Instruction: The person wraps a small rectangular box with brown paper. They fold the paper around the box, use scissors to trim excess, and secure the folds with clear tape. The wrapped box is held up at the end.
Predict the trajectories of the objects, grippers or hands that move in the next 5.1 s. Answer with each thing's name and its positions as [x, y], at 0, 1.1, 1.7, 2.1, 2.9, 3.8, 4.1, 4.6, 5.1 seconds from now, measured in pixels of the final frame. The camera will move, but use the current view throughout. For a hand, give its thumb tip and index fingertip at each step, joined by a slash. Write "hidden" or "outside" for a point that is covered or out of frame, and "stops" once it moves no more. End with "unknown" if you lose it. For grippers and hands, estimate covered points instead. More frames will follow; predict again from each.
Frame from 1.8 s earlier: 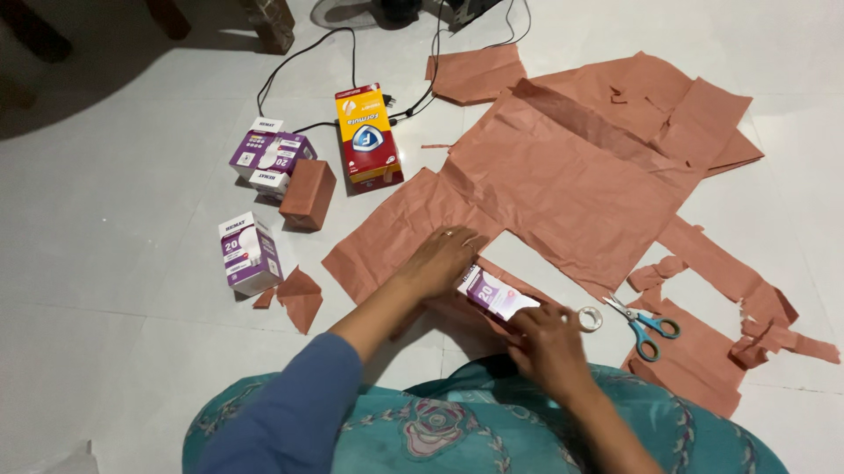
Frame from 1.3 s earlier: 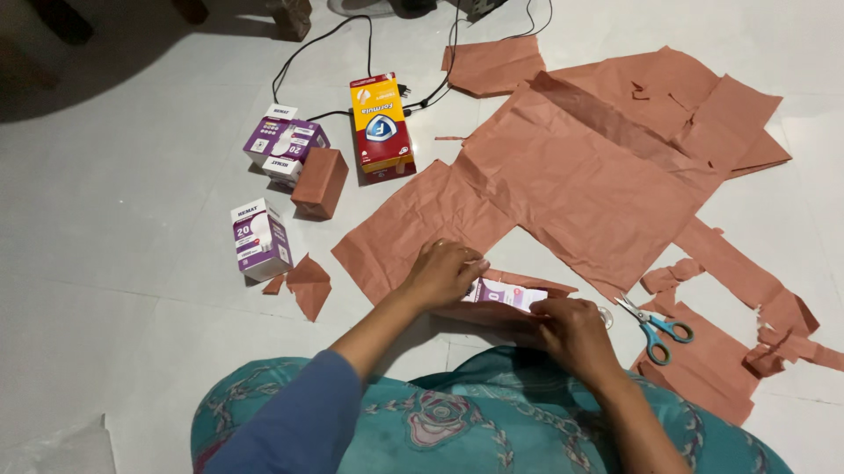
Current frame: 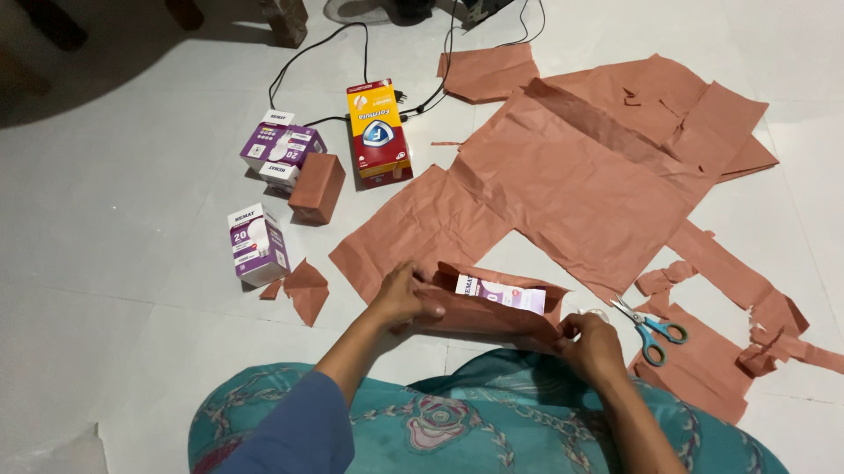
brown wrapping paper sheet: [491, 316] [504, 303] [512, 302] [516, 303] [501, 306] [510, 306] stops
left hand: [438, 313]/[423, 282] [453, 286]/[439, 277] [488, 281]/[487, 263] [499, 277]/[496, 277] [497, 281]/[494, 283] [492, 302]/[498, 283] [492, 309]/[501, 279] [491, 310]/[500, 281] [498, 304]/[501, 285]
right hand: [555, 344]/[563, 333] [544, 303]/[552, 296] [548, 289]/[552, 286] [547, 291]/[549, 286] [511, 320]/[502, 282] [562, 285]/[565, 262] [583, 313]/[612, 298] [594, 313]/[600, 294] [581, 315]/[579, 304]

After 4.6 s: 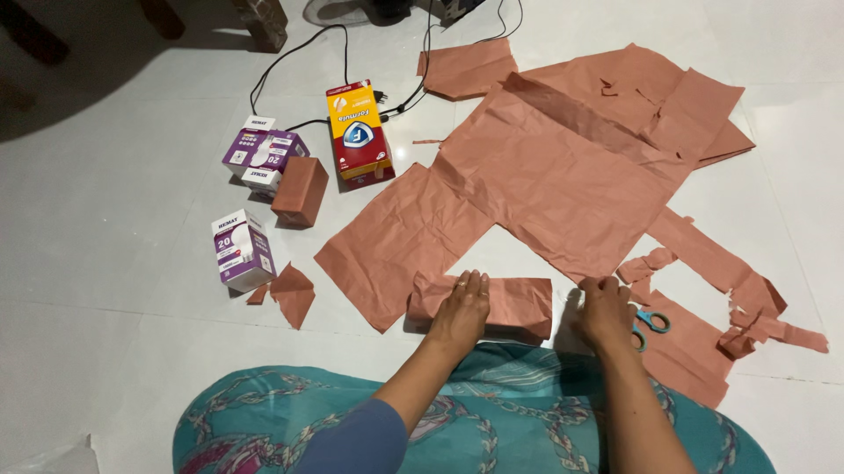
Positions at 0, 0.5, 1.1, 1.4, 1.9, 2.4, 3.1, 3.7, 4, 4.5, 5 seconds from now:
brown wrapping paper sheet: [493, 303] [495, 303] [491, 301] [487, 298] [480, 298] [478, 299] [471, 296] [467, 293] [470, 294] stops
roll of clear tape: [576, 302] hidden hidden hidden hidden hidden hidden hidden [529, 372] [488, 366] [486, 360]
left hand: [474, 305]/[483, 275] [481, 298]/[483, 280] [497, 297]/[507, 283] [502, 291]/[509, 287] [523, 285]/[512, 281] [539, 296]/[521, 291] [528, 296]/[519, 293] [520, 304]/[516, 296] [512, 322]/[508, 311] [502, 324]/[512, 318] [502, 329]/[505, 326]
right hand: [577, 306]/[583, 287] [564, 307]/[563, 297] [556, 294]/[553, 290] [560, 283]/[559, 281] [563, 279]/[562, 275] [544, 296]/[546, 292] [535, 299]/[537, 291] [528, 317]/[533, 289] [517, 347]/[529, 330] [511, 351]/[510, 341] [550, 341]/[552, 336]

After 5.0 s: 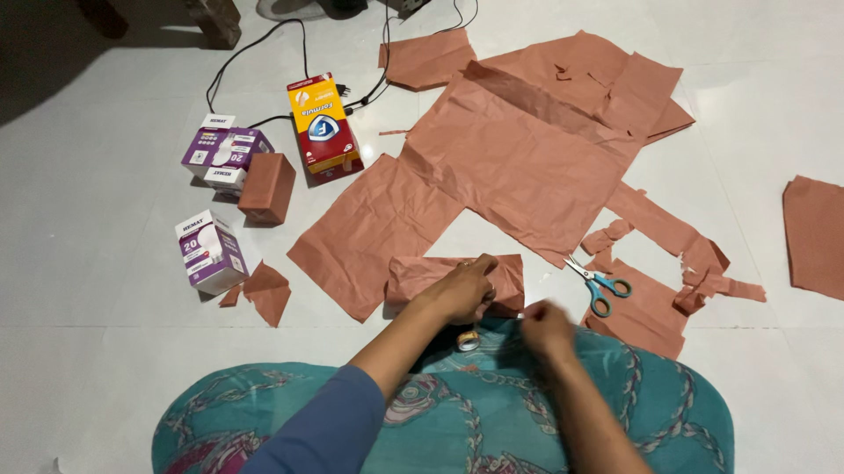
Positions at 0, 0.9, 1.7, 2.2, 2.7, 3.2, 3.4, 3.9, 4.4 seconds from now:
roll of clear tape: [468, 340] [472, 344] [474, 342] [474, 343] [476, 342] [482, 338] [482, 337] [480, 330] [487, 359]
blue-handled scissors: [596, 283] [569, 289] [532, 358] [531, 353] [535, 350] [595, 308] [602, 308] stops
right hand: [528, 319]/[529, 314] [581, 300]/[587, 295] [545, 375]/[542, 349] [540, 370]/[536, 342] [543, 367]/[538, 340] [596, 316]/[606, 295] [534, 326]/[543, 316] [480, 329]/[494, 314] [489, 346]/[492, 344]

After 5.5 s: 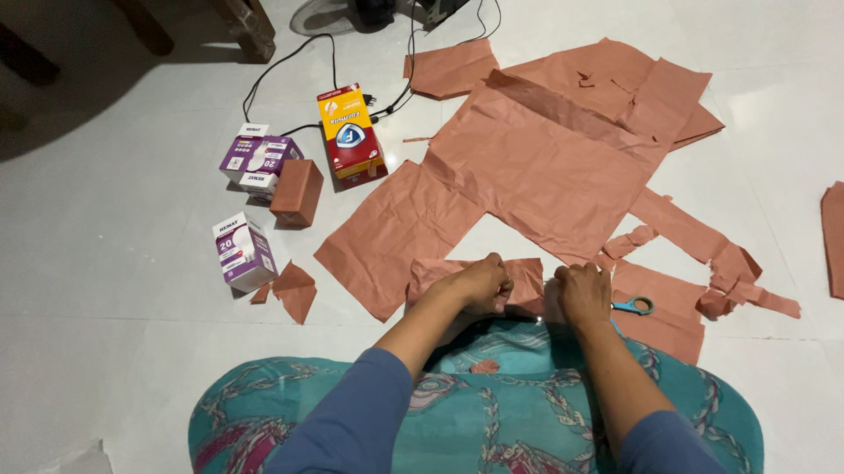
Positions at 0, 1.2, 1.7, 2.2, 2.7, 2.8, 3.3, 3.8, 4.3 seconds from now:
left hand: [495, 311]/[497, 304] [496, 281]/[496, 269] [481, 290]/[497, 224] [467, 269]/[462, 242] [468, 257]/[463, 260] [467, 257]/[463, 260] [467, 256]/[463, 260] [464, 256]/[461, 260] [471, 259]/[460, 262]
right hand: [560, 280]/[561, 279] [510, 289]/[510, 293] [519, 270]/[521, 270] [502, 255]/[509, 258] [486, 259]/[489, 260] [484, 257]/[489, 261] [481, 260]/[484, 257] stops

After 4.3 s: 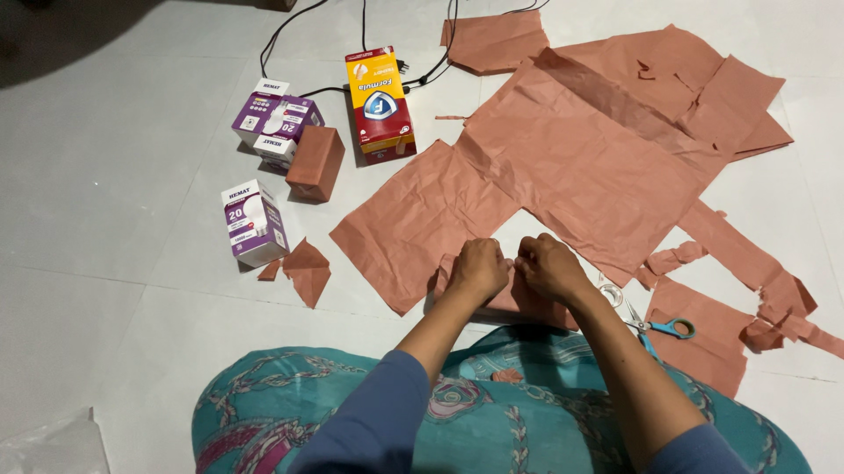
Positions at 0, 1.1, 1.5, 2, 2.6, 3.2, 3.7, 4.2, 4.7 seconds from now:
purple and white light bulb box: hidden hidden hidden hidden hidden hidden [546, 282] [511, 281] [503, 284]
brown wrapping paper sheet: [509, 292] [514, 292] [511, 291] [511, 291] [528, 290] [533, 292] [549, 314] [517, 249] [507, 252]
left hand: [511, 262]/[498, 264] [507, 267]/[496, 263] [506, 263]/[493, 260] [509, 264]/[495, 262] [529, 272]/[528, 261] [534, 332]/[527, 263] [508, 288]/[529, 239] [509, 316]/[492, 256] [507, 328]/[473, 243]
right hand: [518, 261]/[524, 258] [516, 267]/[542, 247] [534, 253]/[534, 242] [526, 270]/[525, 269] [583, 276]/[585, 290] [585, 282]/[600, 271] [570, 294]/[576, 257] [516, 320]/[529, 261] [515, 326]/[525, 263]

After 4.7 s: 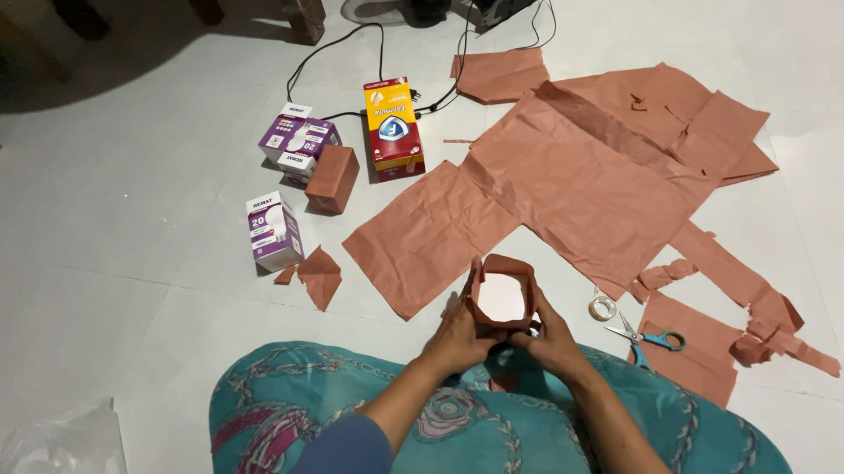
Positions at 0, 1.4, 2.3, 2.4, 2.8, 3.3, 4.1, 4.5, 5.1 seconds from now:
purple and white light bulb box: [501, 298] [513, 306] [522, 298] [521, 298] [519, 303] [520, 306] hidden hidden hidden
brown wrapping paper sheet: [505, 267] [510, 281] [511, 290] [511, 290] [505, 297] [506, 301] [510, 304] [506, 310] [504, 315]
left hand: [505, 339]/[473, 258] [490, 338]/[499, 275] [503, 347]/[502, 270] [500, 342]/[502, 269] [498, 338]/[505, 294] [492, 338]/[495, 278] [483, 325]/[494, 282] [503, 279]/[509, 259] [521, 291]/[516, 271]
right hand: [513, 338]/[522, 278] [497, 341]/[540, 276] [498, 351]/[505, 316] [507, 345]/[499, 320] [516, 337]/[514, 325] [509, 345]/[550, 279] [503, 349]/[507, 297] stops

